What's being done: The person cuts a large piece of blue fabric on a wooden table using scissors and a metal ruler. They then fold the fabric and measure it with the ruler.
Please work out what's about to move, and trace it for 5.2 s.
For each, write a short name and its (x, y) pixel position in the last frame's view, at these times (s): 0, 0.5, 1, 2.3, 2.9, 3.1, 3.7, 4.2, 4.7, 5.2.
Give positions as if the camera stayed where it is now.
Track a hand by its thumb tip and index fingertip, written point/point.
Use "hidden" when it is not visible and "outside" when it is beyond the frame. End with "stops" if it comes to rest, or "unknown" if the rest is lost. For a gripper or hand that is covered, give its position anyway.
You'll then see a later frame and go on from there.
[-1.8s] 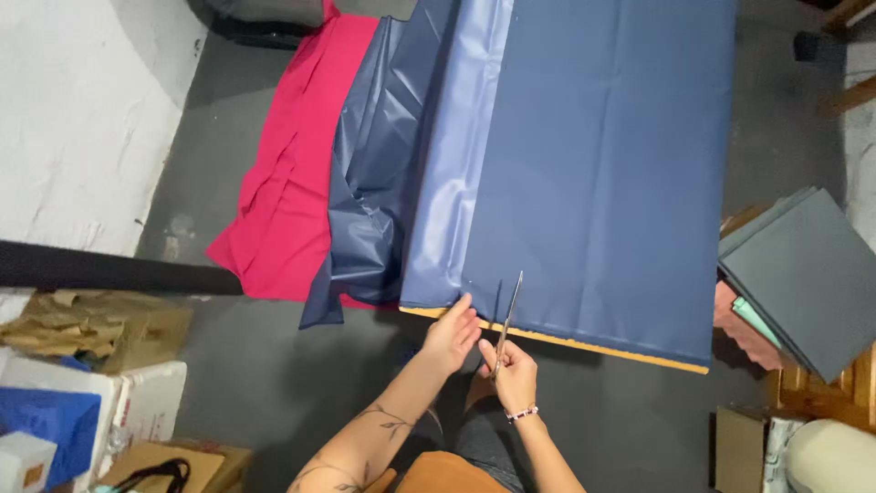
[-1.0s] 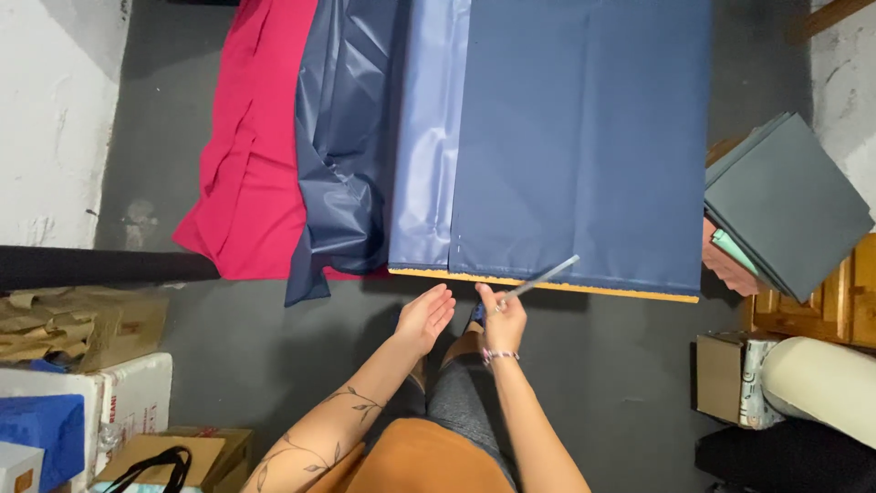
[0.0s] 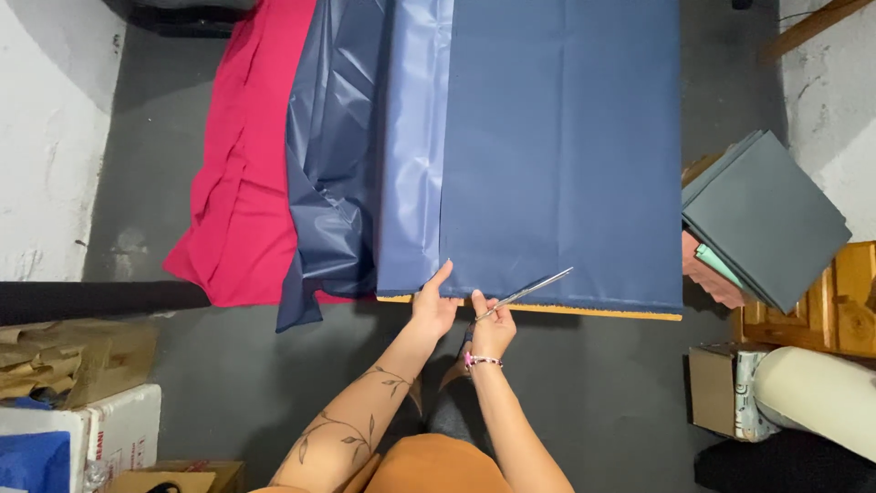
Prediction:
metal scissors: (517, 294) (464, 338) (447, 338) (444, 325) (445, 317) (446, 307) (444, 306) (446, 296) (446, 287) (447, 282)
large blue fabric sheet: (534, 157) (534, 178) (531, 185) (532, 200) stops
left hand: (452, 257)/(446, 261) (444, 289)/(426, 299) (443, 292)/(424, 299) (444, 291)/(424, 300) (442, 293)/(425, 303) (441, 293)/(427, 303) (437, 300)/(428, 307) (438, 297)/(428, 310) (441, 298)/(436, 306) (433, 304)/(425, 318)
right hand: (474, 294)/(485, 305) (443, 362)/(446, 385) (427, 361)/(436, 386) (419, 343)/(434, 374) (423, 339)/(436, 365) (425, 327)/(437, 357) (422, 325)/(436, 354) (422, 315)/(436, 345) (426, 307)/(437, 335) (426, 302)/(438, 331)

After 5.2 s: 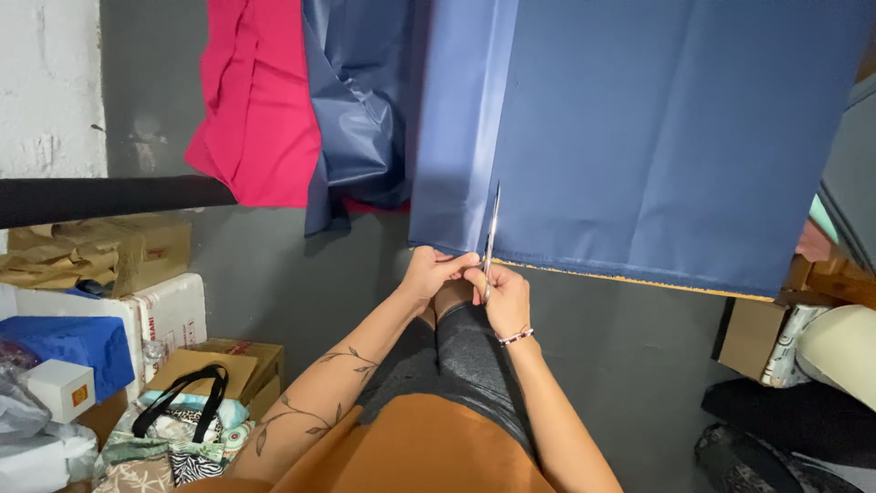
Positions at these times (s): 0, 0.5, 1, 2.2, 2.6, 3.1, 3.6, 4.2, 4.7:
metal scissors: (490, 244) (491, 235) (496, 222) (502, 195) (504, 179) (505, 156) (509, 136) (515, 119) (519, 102)
large blue fabric sheet: (619, 140) (621, 136) (623, 133) (626, 127) (627, 130) (626, 125) (625, 120) stops
right hand: (463, 266)/(474, 299) (462, 256)/(474, 293) (467, 246)/(478, 281) (476, 215)/(483, 252) (477, 198)/(485, 237) (479, 179)/(486, 220) (488, 159)/(488, 202) (491, 138)/(495, 187) (498, 123)/(502, 172)

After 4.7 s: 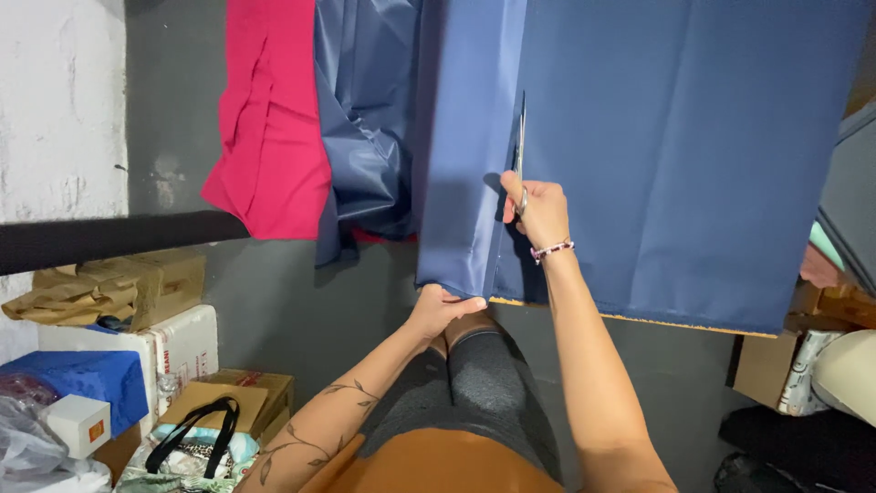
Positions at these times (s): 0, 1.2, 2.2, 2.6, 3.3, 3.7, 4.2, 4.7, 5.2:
metal scissors: (520, 155) (524, 126) (528, 109) (524, 92) (532, 67) (532, 46) (525, 58) (527, 52) (533, 28)
large blue fabric sheet: (621, 162) (636, 119) (637, 119) (629, 135) (635, 116) (641, 93) (651, 61) (653, 46) (643, 39)
left hand: (481, 305)/(460, 318) (486, 306)/(444, 313) (484, 307)/(472, 314) (486, 311)/(476, 310) (483, 308)/(474, 308) (484, 305)/(477, 306) outside (481, 8)/outside (482, 12)/outside
right hand: (500, 173)/(505, 218) (506, 144)/(513, 191) (503, 129)/(513, 173) (501, 107)/(507, 156) (504, 89)/(517, 135) (505, 68)/(517, 116) (502, 75)/(507, 123) (499, 73)/(512, 114) (506, 51)/(514, 96)

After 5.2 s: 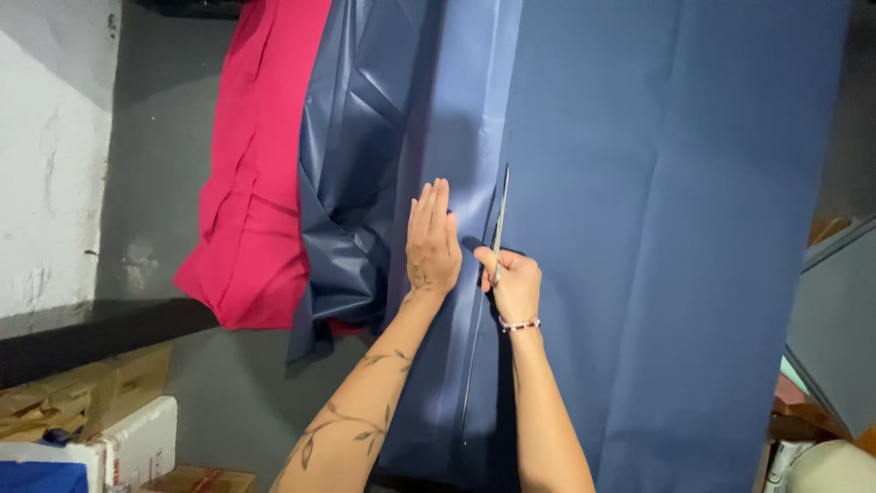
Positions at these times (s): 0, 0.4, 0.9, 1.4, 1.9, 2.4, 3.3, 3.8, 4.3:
metal scissors: (500, 227) (501, 226) (500, 221) (504, 204) (507, 189) (508, 170) (513, 147) (516, 124) (521, 108)
large blue fabric sheet: (602, 246) (597, 223) (601, 222) (601, 225) (603, 226) (605, 224) (605, 222) (605, 220) (610, 214)
left hand: (451, 213)/(444, 183) (456, 217)/(455, 194) (482, 242)/(475, 241) (481, 241)/(470, 252) stops
right hand: (474, 247)/(482, 285) (475, 248)/(485, 284) (474, 238)/(484, 276) (479, 222)/(487, 262) (484, 207)/(491, 247) (485, 187)/(491, 230) (484, 163)/(496, 207) (492, 138)/(500, 187) (497, 119)/(504, 172)

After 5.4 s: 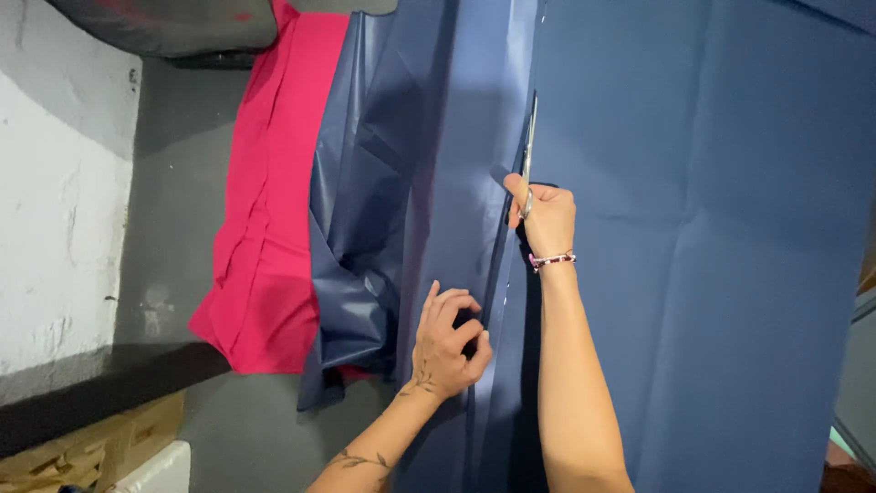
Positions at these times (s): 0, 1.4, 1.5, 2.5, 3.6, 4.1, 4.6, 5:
metal scissors: (528, 157) (535, 126) (534, 128) (539, 92) (540, 70) (542, 54) (557, 107) (688, 390)
large blue fabric sheet: (630, 267) (642, 230) (639, 229) (637, 231) (635, 222) (636, 221) (635, 240) (631, 299)
left hand: (485, 331)/(475, 341) (482, 336)/(477, 341) (482, 335)/(477, 341) (479, 337)/(473, 347) (480, 342)/(472, 346) (477, 341)/(469, 351) (477, 336)/(473, 342) (463, 320)/(462, 301)
right hand: (504, 175)/(511, 223) (512, 138)/(523, 193) (511, 142)/(523, 194) (517, 112)/(527, 164) (514, 83)/(528, 140) (520, 62)/(532, 123) (525, 125)/(540, 177) (633, 384)/(670, 379)

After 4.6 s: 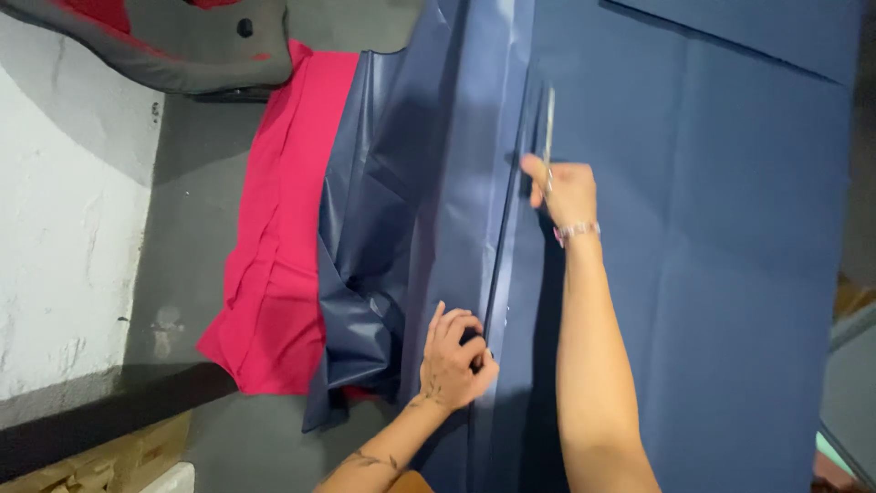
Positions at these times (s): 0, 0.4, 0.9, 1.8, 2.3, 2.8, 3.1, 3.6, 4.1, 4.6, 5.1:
metal scissors: (549, 142) (681, 401) (657, 401) outside outside outside outside outside outside outside (510, 481)
large blue fabric sheet: (624, 260) (615, 297) (607, 310) (594, 376) (597, 409) (594, 404) (599, 424) (596, 423) (608, 415) (599, 411) (599, 411)
left hand: (482, 351)/(478, 356) (468, 337)/(467, 318) (463, 368)/(438, 327) outside/(422, 459) outside outside outside outside outside outside outside
right hand: (521, 158)/(536, 203) (629, 395)/(665, 391) (627, 411)/(674, 412) outside outside outside outside outside outside outside outside

